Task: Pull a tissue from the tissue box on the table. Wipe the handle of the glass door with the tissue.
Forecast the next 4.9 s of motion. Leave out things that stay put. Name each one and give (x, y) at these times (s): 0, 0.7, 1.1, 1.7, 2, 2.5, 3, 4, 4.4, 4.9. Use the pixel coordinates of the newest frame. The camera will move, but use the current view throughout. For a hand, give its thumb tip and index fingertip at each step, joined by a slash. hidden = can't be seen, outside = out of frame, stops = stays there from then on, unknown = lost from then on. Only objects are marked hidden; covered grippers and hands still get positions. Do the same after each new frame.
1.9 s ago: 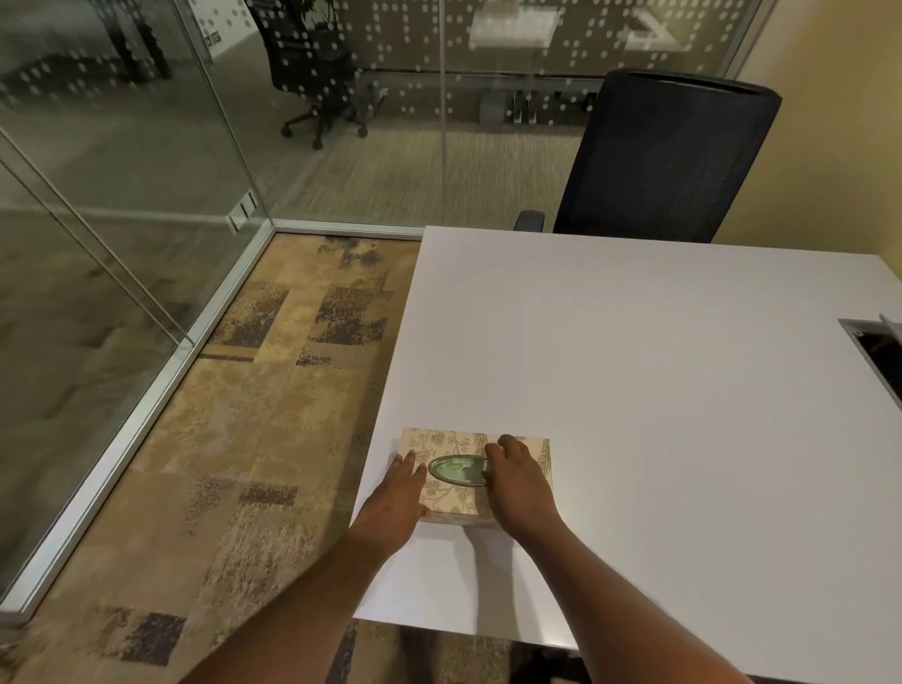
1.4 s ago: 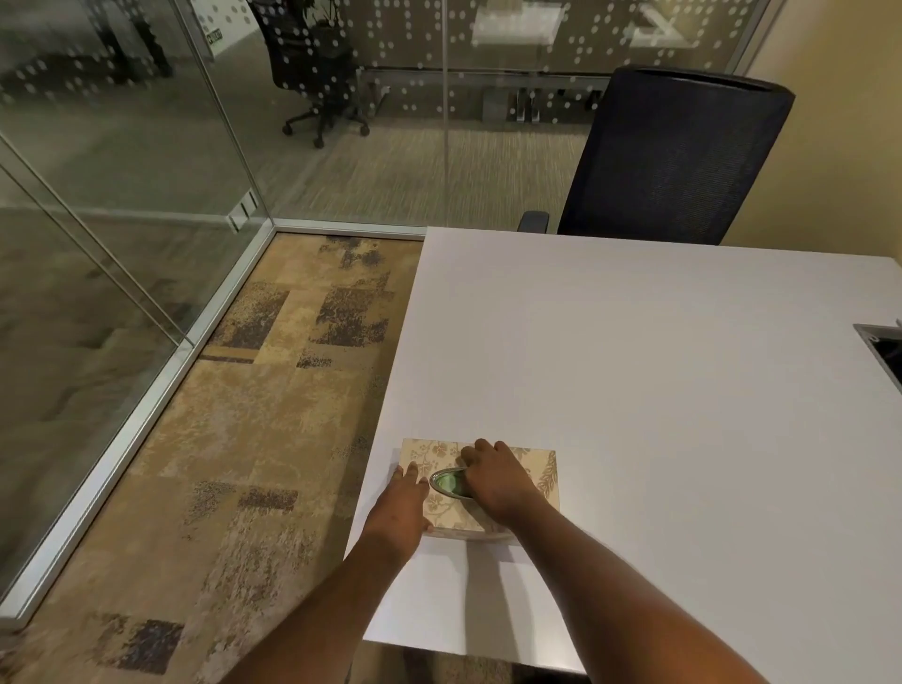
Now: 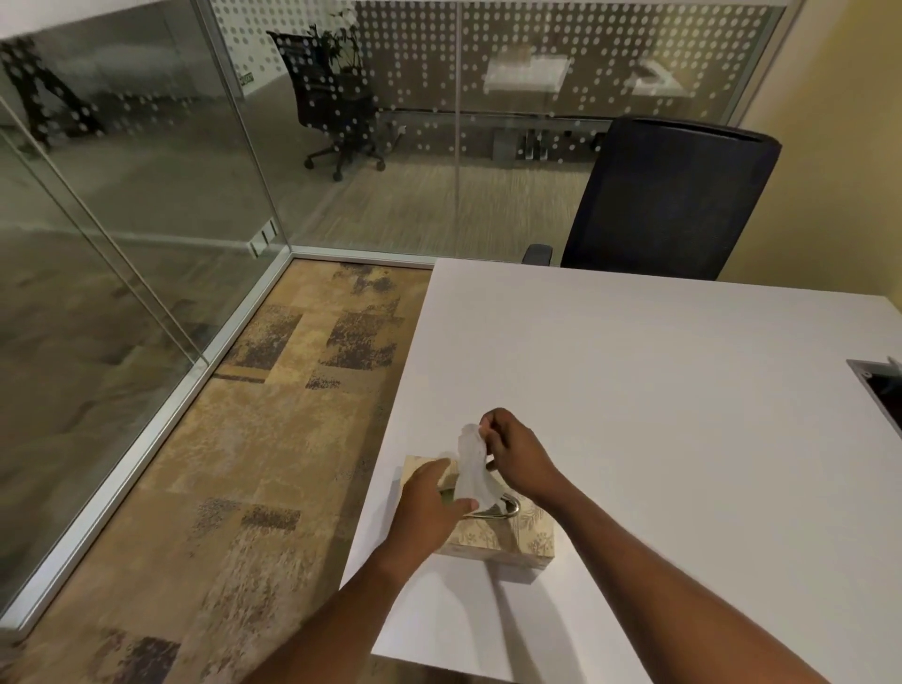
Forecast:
white paper tissue: (475, 468) (387, 437) (221, 445) outside outside outside outside outside outside outside
left hand: (479, 501)/(449, 458) (366, 415)/(361, 415) (223, 434)/(207, 418) outside outside outside outside outside outside unknown
right hand: (489, 427)/(485, 439) (388, 410)/(400, 369) (216, 404)/(214, 417) outside outside outside outside outside outside outside

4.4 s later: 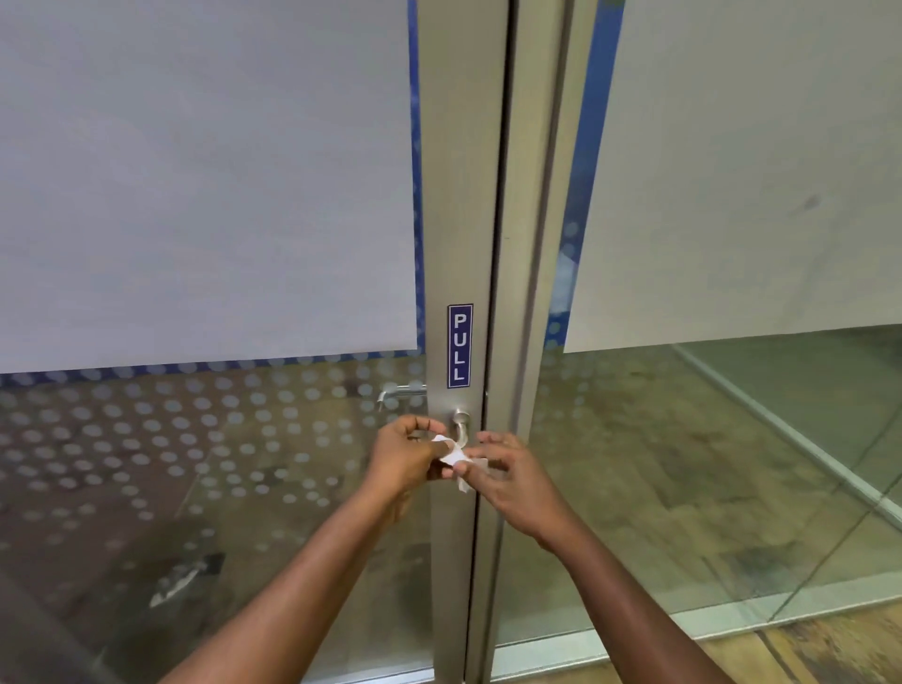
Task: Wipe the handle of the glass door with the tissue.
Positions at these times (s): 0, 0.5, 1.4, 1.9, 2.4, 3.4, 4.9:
white paper tissue: (454, 457) (451, 408) (452, 419) (444, 433) (441, 443) (380, 455) (448, 450)
left hand: (450, 448)/(446, 435) (415, 363)/(413, 371) (333, 314)/(299, 259) (332, 314)/(298, 261) stops
right hand: (454, 468)/(454, 456) (471, 418)/(451, 397) (469, 440)/(453, 411) (461, 445)/(444, 417) (480, 476)/(435, 430) (427, 494)/(386, 449) (482, 438)/(452, 430)

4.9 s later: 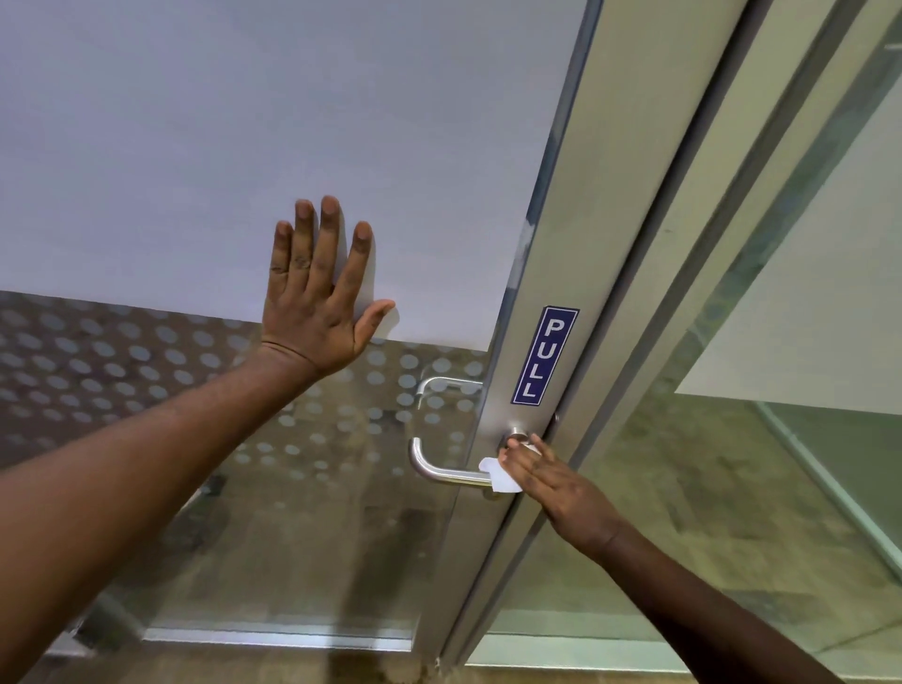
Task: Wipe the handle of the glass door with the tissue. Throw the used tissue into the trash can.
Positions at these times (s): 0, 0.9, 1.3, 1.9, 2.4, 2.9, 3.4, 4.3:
white paper tissue: (499, 474) (441, 454) (411, 418) (399, 417) (331, 417) (115, 486) outside outside
left hand: (385, 290)/(355, 213) (440, 390)/(456, 382) (397, 386)/(414, 387) (361, 420)/(370, 407) (317, 428)/(317, 423) (122, 501)/(108, 479) outside outside
right hand: (545, 471)/(507, 449) (451, 457)/(436, 427) (420, 415)/(413, 401) (418, 417)/(425, 407) (346, 399)/(341, 396) (130, 477)/(120, 473) outside outside

